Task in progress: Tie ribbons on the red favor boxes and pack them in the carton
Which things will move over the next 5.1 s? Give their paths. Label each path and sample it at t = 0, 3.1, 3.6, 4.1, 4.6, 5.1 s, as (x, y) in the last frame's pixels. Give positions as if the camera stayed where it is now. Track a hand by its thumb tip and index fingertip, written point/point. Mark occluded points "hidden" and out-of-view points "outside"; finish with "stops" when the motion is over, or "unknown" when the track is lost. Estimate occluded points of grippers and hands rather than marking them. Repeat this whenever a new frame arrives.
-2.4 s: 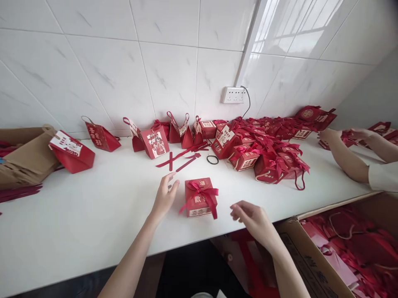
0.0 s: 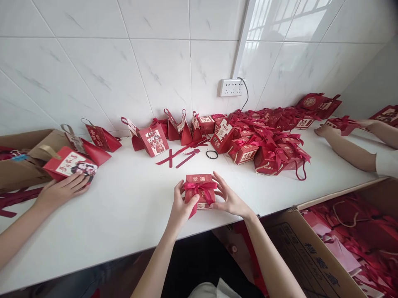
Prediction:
red wedding-couple favor box with gold strap: (72, 167) (72, 167) (63, 153) (150, 158) (188, 181) (197, 215)
left hand: (197, 191)/(185, 181) (165, 137)/(164, 131) (41, 161)/(37, 155) (146, 152)/(148, 152) (185, 172)/(185, 175) (220, 177)/(220, 183)

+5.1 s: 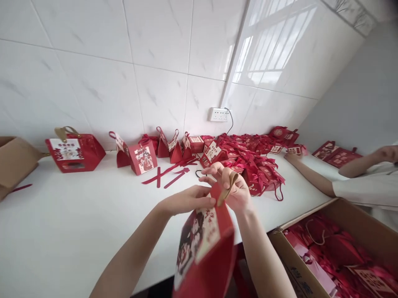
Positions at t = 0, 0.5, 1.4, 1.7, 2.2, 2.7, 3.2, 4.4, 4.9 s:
red wedding-couple favor box with gold strap: (205, 247) (213, 227) (209, 229) (209, 237) (209, 238) (215, 235) (219, 233) (229, 251) (227, 242)
left hand: (221, 202)/(219, 207) (211, 185)/(211, 187) (212, 180)/(207, 192) (212, 182)/(208, 192) (212, 182)/(208, 194) (219, 192)/(217, 197) (221, 193)/(215, 198) (216, 199)/(217, 207) (215, 197)/(211, 207)
right hand: (231, 184)/(226, 188) (232, 188)/(225, 190) (219, 197)/(213, 190) (218, 199)/(207, 193) (218, 198)/(213, 187) (221, 196)/(216, 197) (218, 199)/(217, 200) (232, 195)/(221, 195) (227, 196)/(223, 197)

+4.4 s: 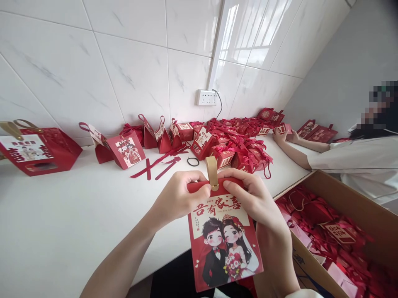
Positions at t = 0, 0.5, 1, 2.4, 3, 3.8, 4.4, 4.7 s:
red wedding-couple favor box with gold strap: (224, 234) (221, 227) (202, 177) (205, 170) (208, 225) (192, 196) (196, 216) (226, 199)
left hand: (208, 186)/(210, 194) (206, 184)/(203, 195) (199, 168)/(198, 175) (198, 171)/(196, 172) (195, 161)/(196, 166) (195, 166)/(192, 174) (191, 164)/(190, 161) (213, 171)/(216, 177)
right hand: (224, 180)/(213, 181) (219, 181)/(214, 183) (209, 175)/(215, 159) (196, 201)/(203, 174) (216, 200)/(206, 188) (223, 184)/(223, 176) (214, 183)/(213, 185) (245, 172)/(245, 177)

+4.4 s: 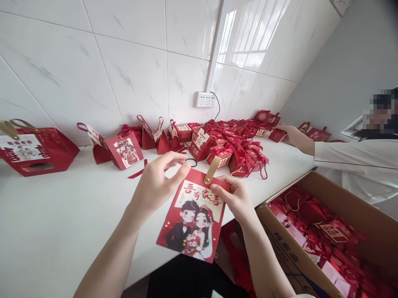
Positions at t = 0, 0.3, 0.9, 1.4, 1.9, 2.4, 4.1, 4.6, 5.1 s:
red wedding-couple favor box with gold strap: (194, 215) (224, 199) (236, 211) (317, 233) (364, 277) outside outside outside outside
left hand: (189, 164)/(188, 161) (211, 172)/(213, 177) (263, 195)/(279, 219) (294, 196)/(295, 196) (335, 232)/(336, 225) (290, 231)/(289, 228) (291, 232)/(292, 229) stops
right hand: (212, 183)/(211, 185) (241, 173)/(241, 177) (297, 201)/(286, 202) (379, 251)/(343, 224) outside/(375, 280) outside (381, 291)/(379, 291) unknown

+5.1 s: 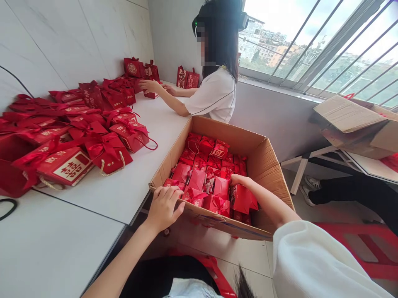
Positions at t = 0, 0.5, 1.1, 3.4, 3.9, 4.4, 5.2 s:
red favor box with bow and red cord handles: (132, 137) (132, 137) (132, 137) (132, 137) (137, 141) (135, 135) outside
left hand: (183, 201)/(183, 195) (182, 200)/(184, 194) (182, 201)/(183, 195) (191, 202)/(182, 195) (152, 228)/(148, 210) (106, 271)/(95, 241) unknown

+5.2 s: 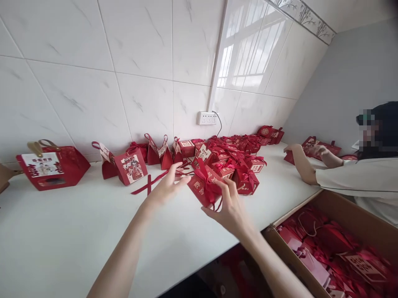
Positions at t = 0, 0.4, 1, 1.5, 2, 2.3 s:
red favor box with bow and red cord handles: (206, 185) (208, 214) stops
left hand: (191, 175)/(185, 163) (201, 199)/(196, 196) (200, 200)/(194, 194) (202, 223)/(201, 191) (206, 196)/(196, 203) (206, 200)/(193, 207)
right hand: (208, 205)/(214, 180) (207, 224)/(209, 223) (219, 203)/(223, 213) (221, 199)/(223, 210) stops

